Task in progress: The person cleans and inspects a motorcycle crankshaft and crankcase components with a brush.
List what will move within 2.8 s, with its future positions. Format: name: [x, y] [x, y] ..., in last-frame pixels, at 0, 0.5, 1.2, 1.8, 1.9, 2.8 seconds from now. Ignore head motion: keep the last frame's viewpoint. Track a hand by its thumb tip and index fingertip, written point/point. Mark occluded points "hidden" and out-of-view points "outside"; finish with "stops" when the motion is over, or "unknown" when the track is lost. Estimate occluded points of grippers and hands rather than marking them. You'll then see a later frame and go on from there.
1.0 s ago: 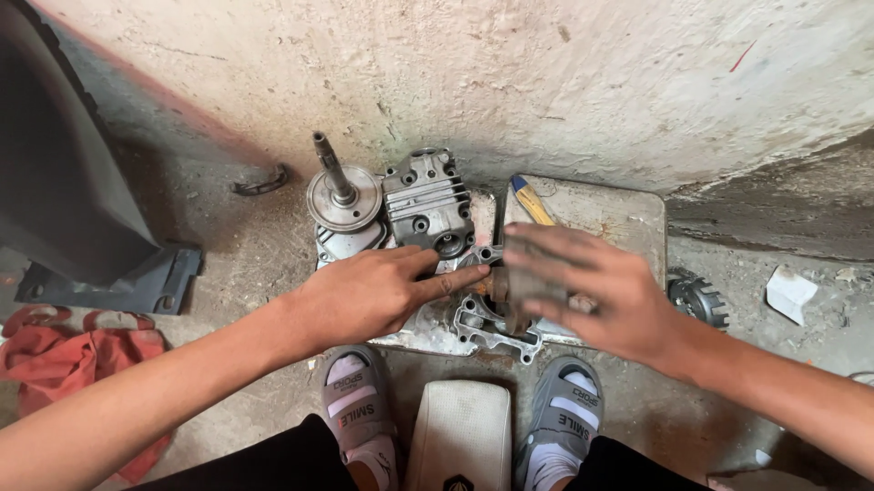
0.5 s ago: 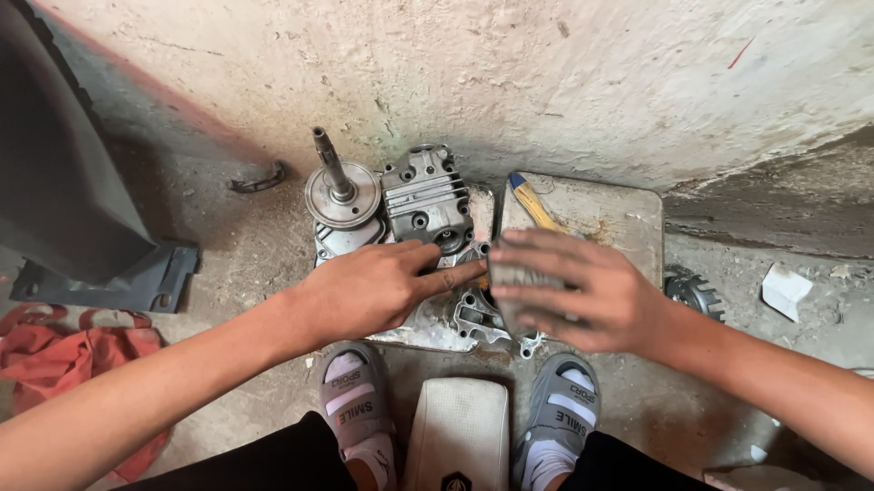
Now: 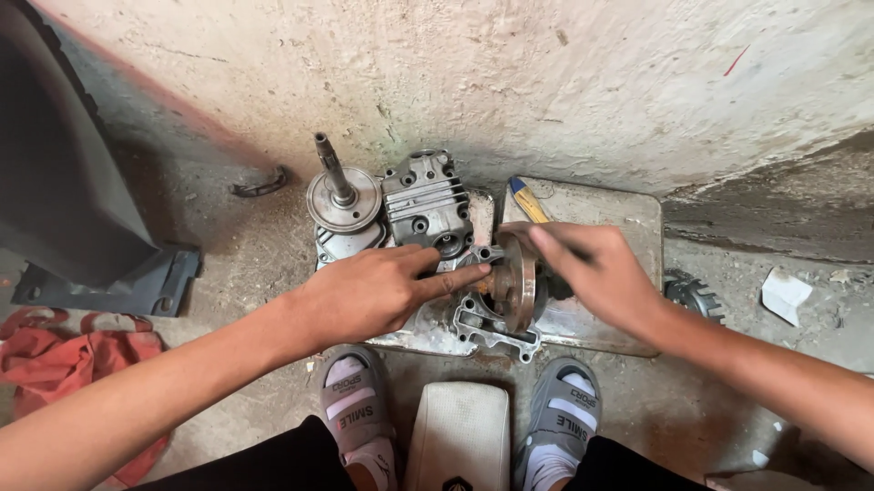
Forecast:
right hand: [536, 251]/[518, 233] [520, 313]/[500, 278] [513, 278]/[491, 257] [528, 255]/[511, 230] [525, 264]/[507, 233] [517, 263]/[497, 242]

